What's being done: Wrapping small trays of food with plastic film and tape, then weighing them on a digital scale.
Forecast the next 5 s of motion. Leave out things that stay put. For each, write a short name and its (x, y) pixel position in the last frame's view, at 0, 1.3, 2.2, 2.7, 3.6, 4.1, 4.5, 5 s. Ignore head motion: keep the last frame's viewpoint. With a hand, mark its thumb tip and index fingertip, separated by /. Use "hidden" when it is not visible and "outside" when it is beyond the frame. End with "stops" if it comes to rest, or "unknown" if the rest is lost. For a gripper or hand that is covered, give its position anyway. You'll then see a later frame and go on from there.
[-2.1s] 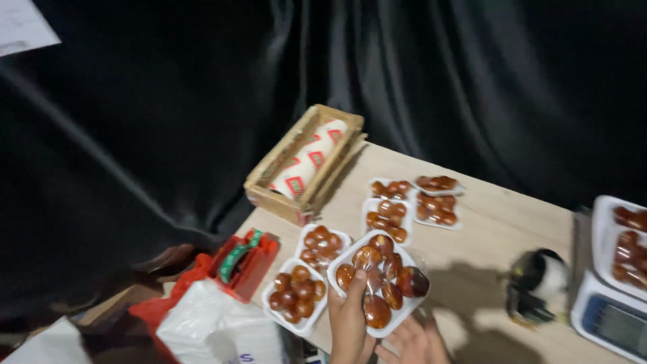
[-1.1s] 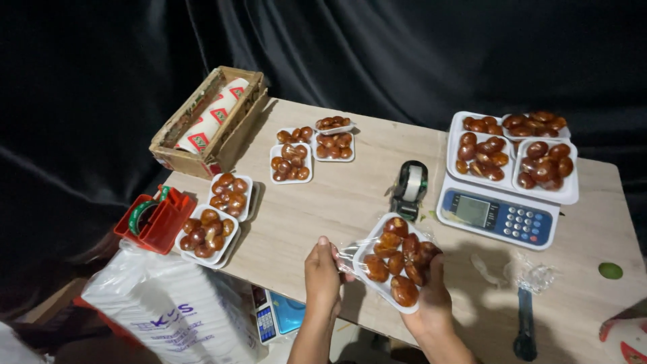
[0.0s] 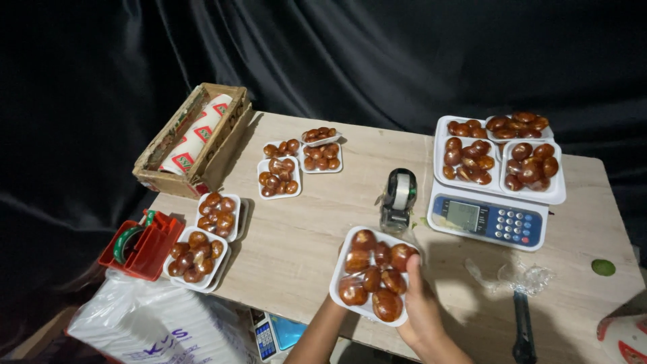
film-wrapped white tray of brown fruit: (375, 275) (390, 241) (402, 266) (406, 270) (386, 264) (387, 266) (392, 266) (388, 245)
left hand: (363, 242)/(365, 247) (371, 265)/(379, 256) (352, 210)/(355, 229) (334, 199)/(333, 215) (380, 250)/(385, 247) (374, 276)/(381, 274) (376, 294)/(384, 292) (381, 275)/(394, 274)
right hand: (416, 257)/(393, 251) (439, 263)/(404, 245) (447, 250)/(430, 250) (449, 252)/(425, 248) (425, 241)/(399, 236) (421, 241)/(409, 242) (428, 250)/(416, 254) (430, 234)/(420, 238)

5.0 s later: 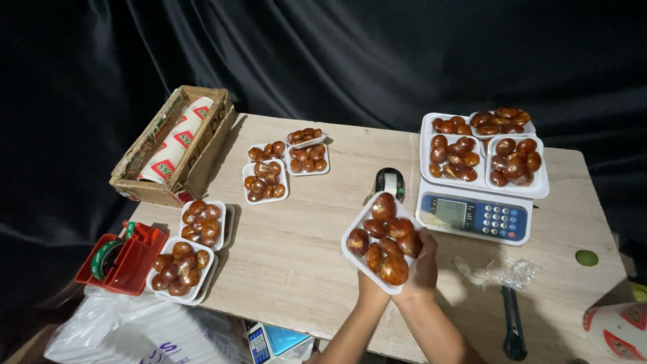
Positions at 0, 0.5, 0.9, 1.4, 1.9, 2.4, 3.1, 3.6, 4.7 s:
film-wrapped white tray of brown fruit: (383, 243) (388, 218) (393, 234) (391, 249) (389, 255) (387, 254) (378, 223) (400, 254) (413, 277)
left hand: (378, 274)/(390, 271) (375, 251)/(376, 231) (366, 254)/(360, 246) (350, 217)/(354, 220) (331, 210)/(335, 218) (367, 226)/(367, 224) (322, 230)/(356, 207) (334, 222)/(375, 222) (346, 247)/(348, 247)
right hand: (424, 230)/(414, 234) (418, 224)/(395, 217) (436, 221)/(394, 214) (440, 227)/(411, 236) (442, 239)/(409, 229) (438, 237)/(410, 234) (430, 220)/(396, 206) (418, 251)/(414, 248) (444, 259)/(424, 275)

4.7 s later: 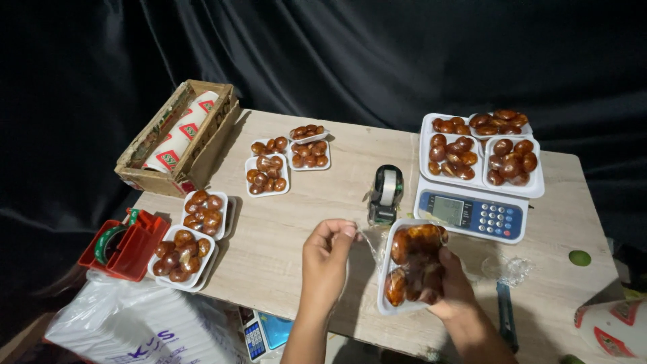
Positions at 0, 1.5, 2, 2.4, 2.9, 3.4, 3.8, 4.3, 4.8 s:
film-wrapped white tray of brown fruit: (412, 266) (418, 283) (417, 291) (409, 296) (399, 282) (396, 246) (389, 247) (346, 253) (340, 253)
left hand: (350, 230)/(352, 230) (371, 272)/(366, 283) (369, 260)/(364, 279) (379, 246)/(376, 261) (386, 252)/(391, 240) (334, 224)/(354, 222) (364, 245)/(347, 217) (320, 243)/(330, 236) (324, 247)/(320, 243)
right hand: (443, 249)/(423, 264) (442, 263)/(419, 260) (438, 271)/(414, 279) (430, 270)/(406, 275) (419, 261)/(391, 258) (415, 232)/(398, 221) (398, 241)/(388, 228) (365, 276)/(359, 256) (368, 252)/(366, 240)

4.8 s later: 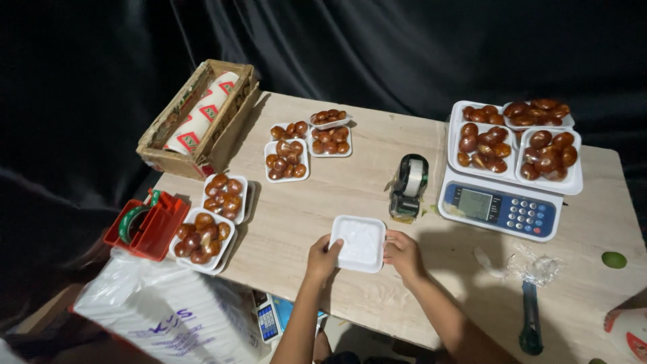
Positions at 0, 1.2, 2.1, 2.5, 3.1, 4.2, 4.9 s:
strip of clear tape: hidden hidden (413, 236) (397, 236) (374, 228) (374, 230) hidden
left hand: (340, 237)/(336, 233) (403, 218)/(400, 209) (408, 213)/(411, 218) (394, 218)/(394, 215) (355, 209)/(360, 209) (362, 207)/(355, 216) (403, 217)/(398, 208)
right hand: (386, 244)/(384, 231) (411, 213)/(411, 222) (411, 246)/(407, 248) (395, 249)/(395, 243) (369, 246)/(390, 236) (353, 281)/(359, 247) (409, 226)/(405, 205)

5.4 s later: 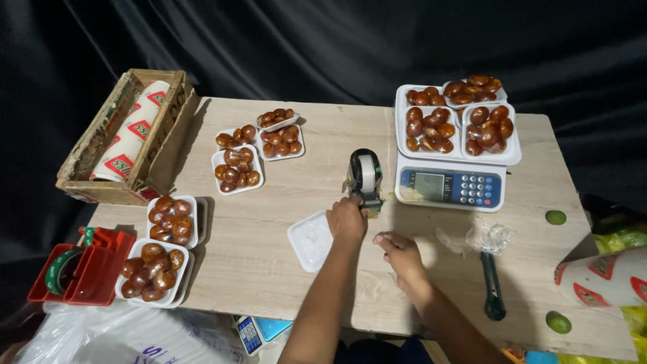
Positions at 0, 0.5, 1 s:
strip of clear tape: (374, 221) (375, 228) (354, 227)
left hand: (365, 210)/(360, 204) (372, 206)/(375, 212) (344, 217)/(349, 213)
right hand: (375, 232)/(380, 234) (376, 237)/(376, 239) (360, 245)/(361, 234)

